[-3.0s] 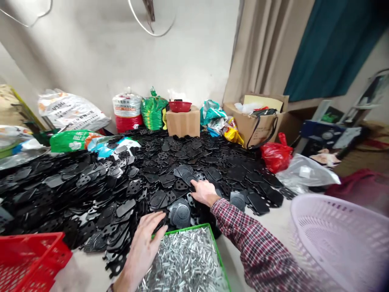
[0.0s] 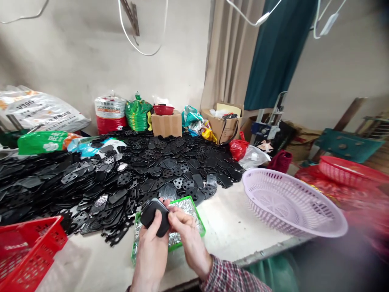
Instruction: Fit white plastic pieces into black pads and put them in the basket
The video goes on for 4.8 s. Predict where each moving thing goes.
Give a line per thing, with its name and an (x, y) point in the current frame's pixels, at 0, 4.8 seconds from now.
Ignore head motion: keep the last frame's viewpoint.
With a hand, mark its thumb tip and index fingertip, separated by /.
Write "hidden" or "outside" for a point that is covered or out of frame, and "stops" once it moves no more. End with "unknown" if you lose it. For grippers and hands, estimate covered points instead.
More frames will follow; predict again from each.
right hand: (172, 212)/(166, 221) (349, 182)/(356, 170)

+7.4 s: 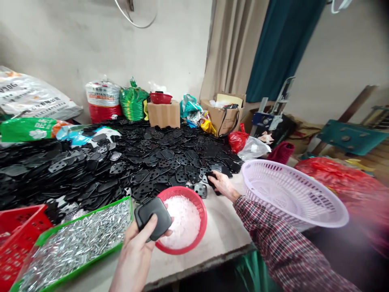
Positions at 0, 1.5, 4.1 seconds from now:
left hand: (155, 216)/(152, 206) (150, 209)/(148, 201) (155, 219)/(146, 205)
right hand: (209, 175)/(207, 177) (209, 189)/(201, 185) (209, 191)/(213, 178)

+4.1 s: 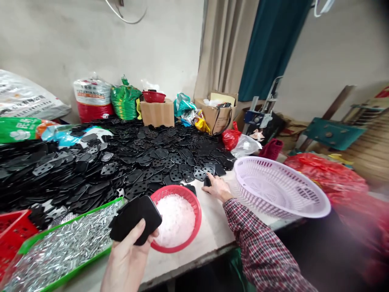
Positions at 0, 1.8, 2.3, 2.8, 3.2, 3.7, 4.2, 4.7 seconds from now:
stack of black pads: (136, 220) (132, 228) (118, 236) (123, 234) (127, 233) (136, 228) (146, 233) (138, 231)
black pad: hidden (161, 214) (145, 222) (149, 225) (152, 228) (161, 228) (168, 240) (254, 175)
left hand: (147, 218)/(137, 205) (154, 238)/(152, 216) (145, 229)/(137, 216) unknown
right hand: (202, 188)/(207, 176) (165, 214)/(163, 209) (178, 207)/(176, 210) (170, 210)/(169, 217) (163, 205)/(163, 215) (170, 207)/(170, 214) (171, 212)/(162, 213) (252, 168)/(244, 162)

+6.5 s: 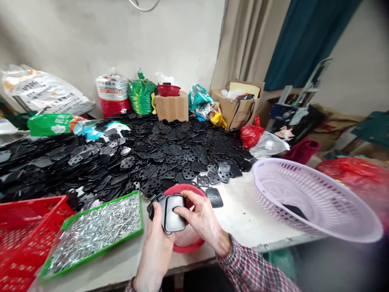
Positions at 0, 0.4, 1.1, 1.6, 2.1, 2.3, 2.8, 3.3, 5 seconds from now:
stack of black pads: (168, 213) (165, 212) (158, 211) (163, 209) (144, 212) (149, 215) (141, 215) (144, 221) hidden
black pad: (214, 197) (213, 197) (207, 191) (191, 199) (160, 207) (166, 210) (158, 211) (159, 216) (172, 229)
black pad: hidden hidden hidden hidden (207, 191) (207, 192) (204, 187) (202, 180) (202, 180)
right hand: (175, 209)/(175, 199) (207, 191)/(207, 192) (216, 186)/(213, 187) (201, 200)/(197, 199) (215, 187)/(210, 183) (208, 196)/(206, 183) (196, 179)/(192, 178) (192, 215)/(189, 219) (184, 198)/(180, 193)

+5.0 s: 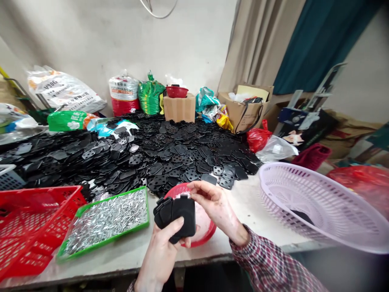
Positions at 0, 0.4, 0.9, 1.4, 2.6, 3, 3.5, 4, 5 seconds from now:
stack of black pads: hidden (166, 220) (170, 229) (149, 215) (150, 212) (161, 214) hidden hidden (157, 218)
black pad: (184, 217) (180, 228) (182, 241) (292, 189) (291, 198) stops
black pad: hidden hidden hidden (157, 217) (170, 210) (181, 212) (183, 215) (187, 219) (301, 185)
right hand: (192, 194)/(188, 189) (191, 206)/(183, 195) (192, 213)/(183, 212) (284, 176)/(279, 172) (189, 202)/(187, 205) (188, 192)/(187, 192) (190, 193)/(190, 198) (191, 198)/(187, 200) (302, 178)/(297, 173)

